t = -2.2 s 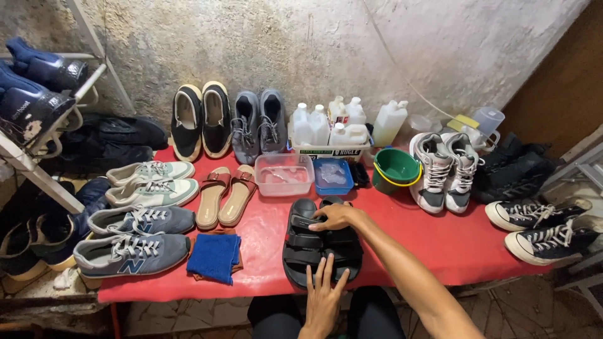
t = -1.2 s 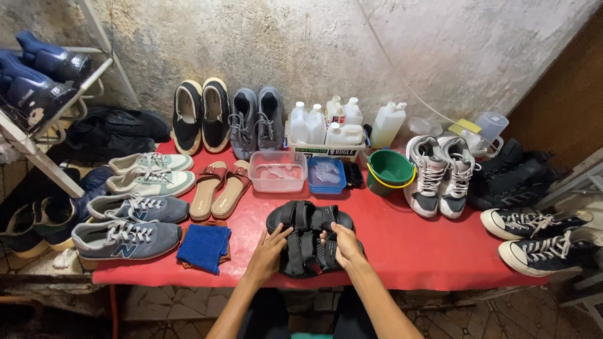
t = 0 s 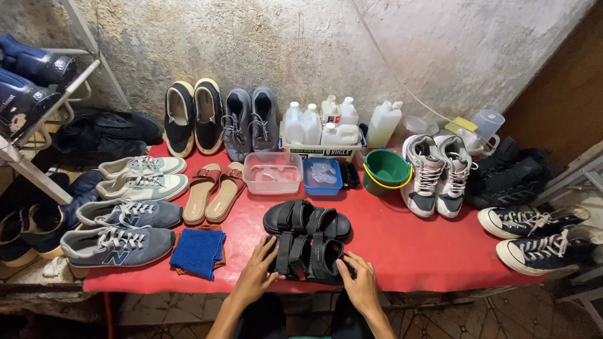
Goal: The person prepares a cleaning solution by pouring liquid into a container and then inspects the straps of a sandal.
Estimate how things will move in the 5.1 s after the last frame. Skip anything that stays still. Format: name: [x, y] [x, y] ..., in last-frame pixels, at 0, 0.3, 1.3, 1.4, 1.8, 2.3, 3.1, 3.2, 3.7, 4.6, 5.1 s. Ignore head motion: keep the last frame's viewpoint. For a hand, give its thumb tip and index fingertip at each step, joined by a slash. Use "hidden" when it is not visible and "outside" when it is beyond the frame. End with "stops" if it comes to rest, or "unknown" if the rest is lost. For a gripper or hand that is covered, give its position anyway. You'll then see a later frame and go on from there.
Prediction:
black strap sandal: [307, 259] [306, 258] [307, 255] [310, 252] [311, 243] [300, 243] [290, 243] [290, 243] [290, 243] [292, 245] [296, 244]
black strap sandal: [307, 219] [307, 219] [370, 228] [377, 229] stops
left hand: [276, 276]/[280, 247] [280, 277]/[274, 239] [301, 254]/[295, 231] [302, 248]/[299, 225] [308, 239]/[303, 230] [299, 253]/[300, 237] [291, 252]/[292, 246] [291, 251]/[292, 246] [293, 250]/[295, 245] [296, 248]/[299, 248] [297, 248]/[302, 248]
right hand: [339, 263]/[344, 260] [345, 255]/[345, 251] [380, 259]/[392, 245] [380, 260]/[395, 250] [369, 262]/[377, 256] [319, 280]/[325, 268] [289, 252]/[290, 240] [290, 251]/[291, 244] [295, 244]/[296, 245] [298, 246]/[299, 242] [306, 236]/[305, 237]

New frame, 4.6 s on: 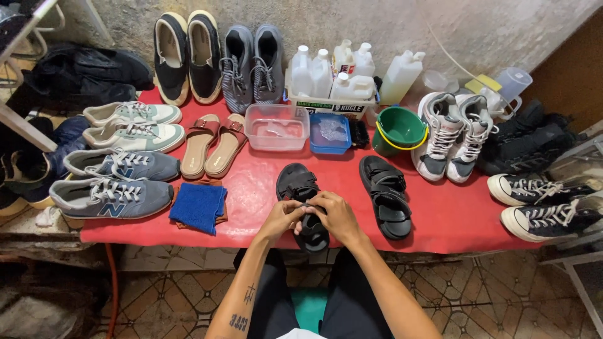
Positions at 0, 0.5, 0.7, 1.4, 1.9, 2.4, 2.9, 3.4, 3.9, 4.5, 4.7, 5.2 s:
left hand: [304, 209]/[307, 209] [306, 210]/[310, 209] [304, 209]/[308, 209] [308, 204]/[313, 204] [306, 202]/[310, 201] [310, 204]/[312, 201] [310, 203]/[311, 197] [307, 210]/[303, 199] [295, 211]/[295, 201] [305, 209]/[305, 202] [307, 209]/[308, 201] [310, 207]/[314, 199]
right hand: [308, 208]/[309, 204] [317, 198]/[316, 199] [312, 201]/[312, 200] [317, 194]/[320, 196] [314, 204]/[315, 195] [317, 197]/[317, 197] [322, 194]/[326, 191] [339, 196]/[342, 200] [323, 201]/[325, 204] [326, 194]/[336, 182] [325, 197]/[333, 182] [330, 197]/[340, 186]

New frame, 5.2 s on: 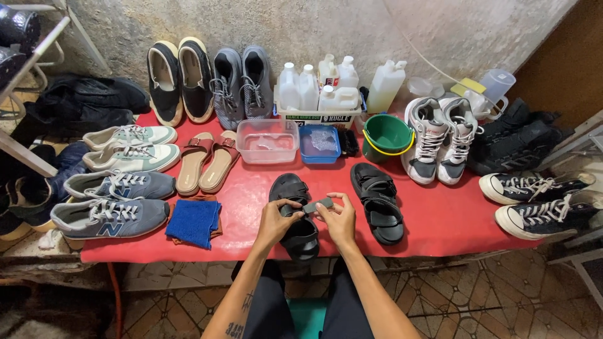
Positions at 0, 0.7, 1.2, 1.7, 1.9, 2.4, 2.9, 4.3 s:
left hand: [300, 217]/[303, 208] [298, 217]/[298, 210] [297, 214]/[291, 206] [262, 190]/[250, 189] [247, 195]/[237, 184] [242, 219]/[238, 205] [228, 213]/[217, 200] [278, 204]/[273, 198]
right hand: [319, 206]/[329, 195] [312, 210]/[322, 200] [301, 219]/[299, 208] [318, 211]/[318, 201] [325, 209]/[326, 202] [319, 222]/[325, 203] [342, 213]/[346, 200] [309, 207]/[309, 192]

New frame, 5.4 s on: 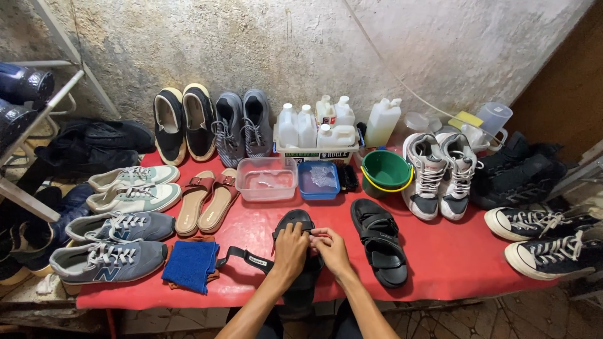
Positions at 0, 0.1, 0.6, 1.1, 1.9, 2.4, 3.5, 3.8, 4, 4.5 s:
right hand: [314, 241]/[312, 231] [312, 246]/[310, 234] [311, 249]/[312, 242] [308, 244]/[312, 247] [310, 249]/[313, 245] [311, 246]/[313, 245] [306, 241]/[310, 242] [313, 248]/[315, 243] [309, 244]/[312, 240] [305, 245]/[304, 242]

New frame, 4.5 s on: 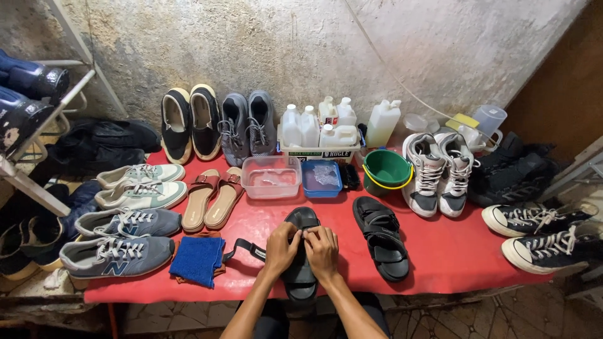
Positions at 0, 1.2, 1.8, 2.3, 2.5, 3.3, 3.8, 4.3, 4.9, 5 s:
left hand: [299, 234]/[295, 234] [281, 226]/[287, 225] [288, 229]/[291, 230] [288, 235]/[290, 228] [290, 239]/[294, 233] [283, 239]/[286, 234] [281, 238]/[282, 232] [288, 243]/[280, 226] [279, 241]/[275, 225] [280, 241]/[277, 226]
right hand: [306, 238]/[305, 235] [307, 233]/[301, 224] [302, 235]/[293, 227] [308, 235]/[301, 229] [304, 237]/[298, 229] [288, 240]/[292, 230] [291, 238]/[295, 230] [287, 239]/[287, 224] [305, 238]/[293, 229] [307, 238]/[296, 228]

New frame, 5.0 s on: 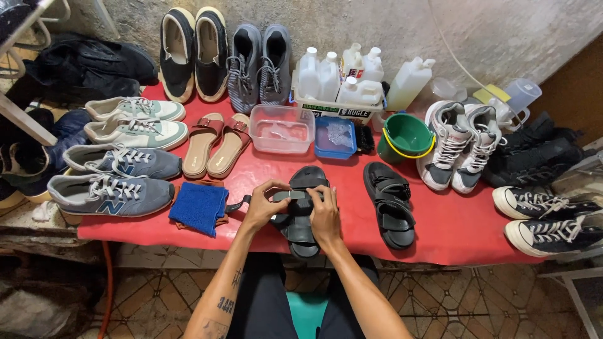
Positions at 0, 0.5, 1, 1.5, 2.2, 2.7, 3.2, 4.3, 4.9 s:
left hand: [289, 201]/[287, 186] [295, 202]/[296, 191] [302, 207]/[297, 187] [290, 203]/[287, 197] [295, 199]/[291, 186] [293, 198]/[289, 185] stops
right hand: [318, 201]/[308, 190] [335, 203]/[324, 192] [355, 185]/[346, 183] [360, 203]/[367, 191] [350, 193]/[350, 171] [298, 190]/[296, 188] [284, 191]/[287, 187] [292, 191]/[296, 190] [292, 188]/[319, 166]

